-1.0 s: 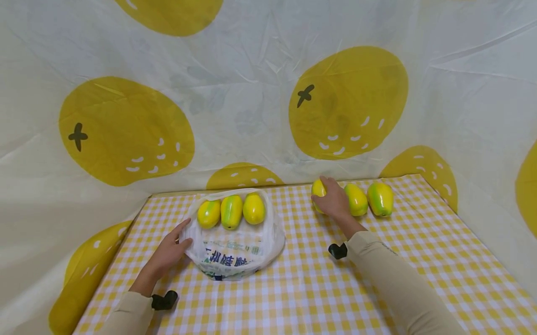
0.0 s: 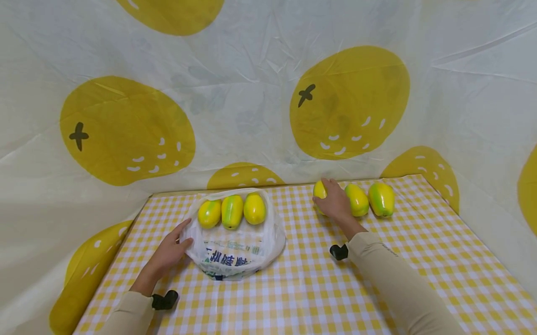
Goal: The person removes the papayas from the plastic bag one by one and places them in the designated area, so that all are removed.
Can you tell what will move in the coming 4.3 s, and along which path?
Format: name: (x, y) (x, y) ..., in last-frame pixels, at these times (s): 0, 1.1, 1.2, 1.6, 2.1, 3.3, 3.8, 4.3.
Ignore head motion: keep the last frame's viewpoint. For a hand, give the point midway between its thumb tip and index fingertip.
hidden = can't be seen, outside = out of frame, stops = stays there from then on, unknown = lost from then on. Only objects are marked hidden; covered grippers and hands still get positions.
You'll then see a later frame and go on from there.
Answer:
right hand: (325, 188) (313, 185) (310, 185) (298, 188) (286, 193) (256, 205) (249, 207) (250, 207)

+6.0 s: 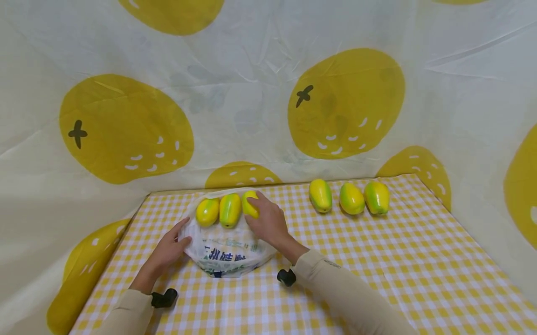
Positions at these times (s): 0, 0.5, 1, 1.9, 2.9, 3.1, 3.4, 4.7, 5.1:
yellow-green papaya: (253, 206) (262, 203) (275, 200) (296, 195) (325, 194) (331, 194) (339, 195) (373, 203) (378, 205)
right hand: (251, 208) (262, 206) (276, 202) (298, 196) (330, 196) (335, 196) (344, 195) (378, 201) (384, 205)

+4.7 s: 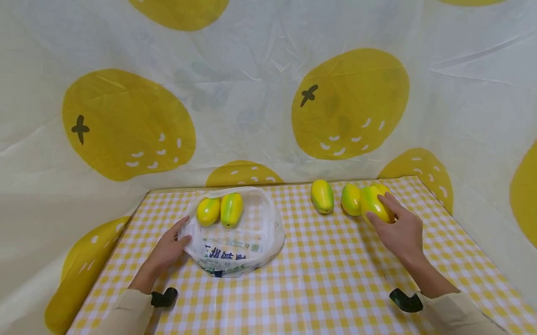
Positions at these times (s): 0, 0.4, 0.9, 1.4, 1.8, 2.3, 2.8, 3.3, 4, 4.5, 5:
yellow-green papaya: (376, 205) (381, 207) (386, 213) (389, 219) (391, 223) (391, 227) (392, 230) (391, 234) stops
right hand: (381, 203) (387, 207) (393, 211) (397, 216) (399, 219) (399, 224) (402, 227) (400, 231) (395, 226) (382, 218) (356, 211)

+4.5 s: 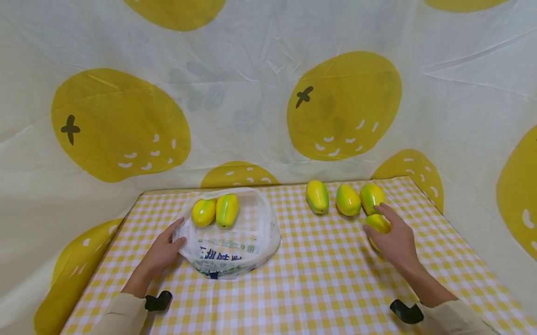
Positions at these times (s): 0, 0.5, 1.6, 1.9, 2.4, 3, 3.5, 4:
right hand: (376, 218) (351, 211) (301, 202) (287, 200) (267, 197) (244, 199) (233, 200) (227, 202)

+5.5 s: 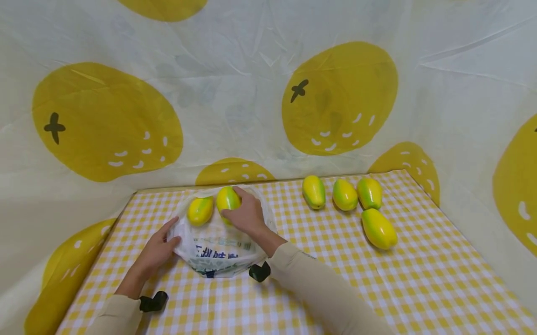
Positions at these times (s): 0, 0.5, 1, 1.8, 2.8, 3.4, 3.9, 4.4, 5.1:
yellow-green papaya: (228, 204) (242, 202) (260, 201) (290, 203) (323, 210) (337, 216) (342, 219) (346, 222) (348, 225)
right hand: (231, 199) (247, 196) (263, 195) (297, 197) (329, 206) (343, 212) (349, 215) (353, 217) (354, 221)

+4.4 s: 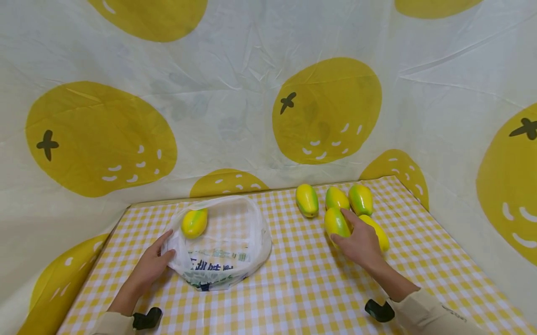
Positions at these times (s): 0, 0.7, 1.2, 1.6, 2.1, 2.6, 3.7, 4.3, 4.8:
right hand: (344, 223) (346, 227) (345, 229) (345, 231) (344, 231) (343, 227) (280, 213) (251, 213) (233, 214)

